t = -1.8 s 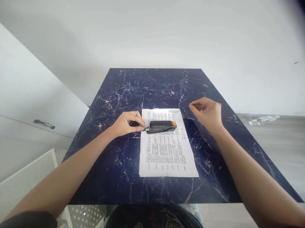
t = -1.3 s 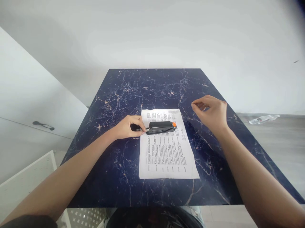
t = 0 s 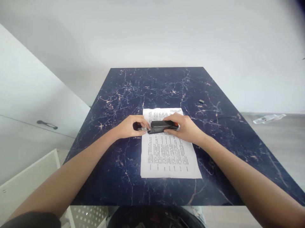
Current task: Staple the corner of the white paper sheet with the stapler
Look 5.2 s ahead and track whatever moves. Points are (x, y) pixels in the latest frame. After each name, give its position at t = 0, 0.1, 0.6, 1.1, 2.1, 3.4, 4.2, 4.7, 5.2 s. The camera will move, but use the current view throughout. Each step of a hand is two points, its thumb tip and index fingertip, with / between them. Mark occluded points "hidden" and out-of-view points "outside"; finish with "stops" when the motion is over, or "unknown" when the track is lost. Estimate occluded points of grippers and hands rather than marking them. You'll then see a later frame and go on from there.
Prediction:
black and orange stapler: (162, 127) (162, 127) (163, 126) (163, 126) (163, 124) (213, 130) (227, 131) stops
white printed paper sheets: (167, 143) (167, 143) (167, 143) (167, 143) (165, 141) (209, 145) (220, 145) stops
left hand: (144, 132)/(149, 129) (144, 132)/(150, 130) (138, 133)/(143, 127) (149, 128)/(150, 123) (146, 123)/(155, 119) (142, 118)/(147, 118) (163, 141)/(153, 143) (161, 140)/(150, 143) (161, 141)/(150, 143)
right hand: (167, 130)/(164, 124) (167, 130)/(164, 124) (170, 133)/(165, 122) (172, 130)/(168, 121) (167, 130)/(165, 124) (213, 138)/(211, 132) (265, 119)/(249, 120) (277, 113)/(265, 123) (268, 116)/(248, 121)

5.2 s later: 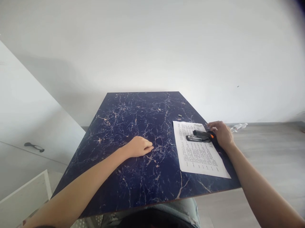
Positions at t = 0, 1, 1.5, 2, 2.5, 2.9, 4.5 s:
black and orange stapler: (200, 136) (193, 136) (148, 134) (115, 139) (118, 138) (118, 138) (150, 144)
white printed paper sheets: (198, 148) (192, 147) (145, 147) (111, 154) (111, 153) (111, 153) (137, 162)
left hand: (152, 148)/(144, 150) (162, 163)/(152, 166) outside (170, 223)/(163, 225) (169, 223)/(162, 226) (170, 226)/(164, 223) (144, 126)/(149, 136)
right hand: (217, 123)/(210, 127) (196, 131)/(188, 131) (147, 130)/(144, 132) (118, 127)/(117, 130) (181, 111)/(183, 113) (172, 113)/(173, 114) (144, 143)/(139, 139)

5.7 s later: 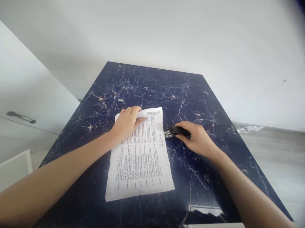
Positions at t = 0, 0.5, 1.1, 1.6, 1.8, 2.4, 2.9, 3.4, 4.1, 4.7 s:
black and orange stapler: (177, 132) (177, 133) (171, 130) (169, 129) (169, 130) stops
right hand: (179, 134)/(175, 129) (175, 136)/(173, 129) (174, 126)/(165, 123) (172, 126)/(164, 123) (171, 126)/(164, 124) (171, 128)/(170, 133) stops

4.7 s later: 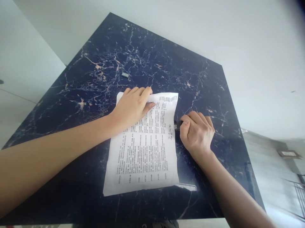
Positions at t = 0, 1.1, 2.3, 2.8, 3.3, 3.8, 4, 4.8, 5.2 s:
black and orange stapler: (179, 125) (185, 124) (191, 125) (193, 126) (196, 127) (197, 126) (197, 128) (162, 133) (172, 121)
white printed paper sheets: (144, 143) (144, 144) (147, 145) (146, 146) (146, 146) (146, 146) (146, 146) (155, 143) (164, 132)
left hand: (153, 104)/(154, 95) (153, 103)/(153, 96) (162, 127)/(170, 124) (162, 135)/(175, 129) (162, 135)/(173, 131) (163, 135)/(171, 129) (157, 128)/(160, 124) (136, 103)/(140, 111) (143, 104)/(150, 110)
right hand: (186, 121)/(182, 126) (197, 118)/(186, 122) (202, 116)/(193, 125) (201, 116)/(199, 130) (205, 118)/(202, 129) (195, 133)/(194, 126) (197, 136)/(196, 127) (166, 140)/(166, 132) (171, 130)/(172, 122)

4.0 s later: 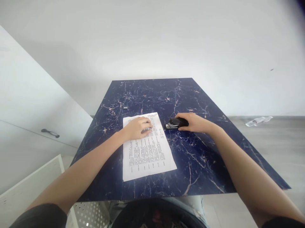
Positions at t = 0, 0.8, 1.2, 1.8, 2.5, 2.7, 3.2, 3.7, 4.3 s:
black and orange stapler: (177, 124) (153, 133) (158, 125) (159, 123) (158, 123) (158, 123) (158, 123) (159, 124) (155, 123)
white printed paper sheets: (146, 145) (151, 142) (156, 133) stops
left hand: (150, 131)/(152, 129) (135, 121)/(138, 125) (138, 120)/(143, 122) (150, 130)/(149, 124) (146, 128)/(146, 125) (144, 128)/(147, 126) (144, 128)/(145, 127) (131, 110)/(133, 110) (136, 112)/(142, 111)
right hand: (179, 129)/(177, 123) (157, 137)/(155, 132) (160, 130)/(159, 125) (171, 126)/(169, 124) (171, 125)/(170, 123) (171, 125)/(169, 122) (171, 125)/(169, 121) (164, 126)/(162, 121) (165, 132)/(155, 133)

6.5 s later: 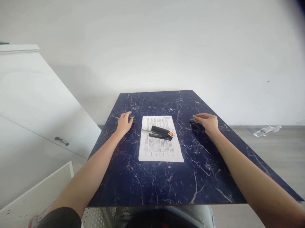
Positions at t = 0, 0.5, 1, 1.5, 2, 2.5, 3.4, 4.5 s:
small strip of staples: hidden hidden hidden (134, 116) (142, 121) (145, 125) (147, 131) (146, 131)
left hand: (134, 120)/(132, 114) (131, 120)/(134, 118) (130, 120)/(133, 119) (133, 117)/(136, 117) (141, 121)/(143, 120) (145, 127)/(147, 124) (147, 133)/(151, 130) (147, 133)/(149, 130)

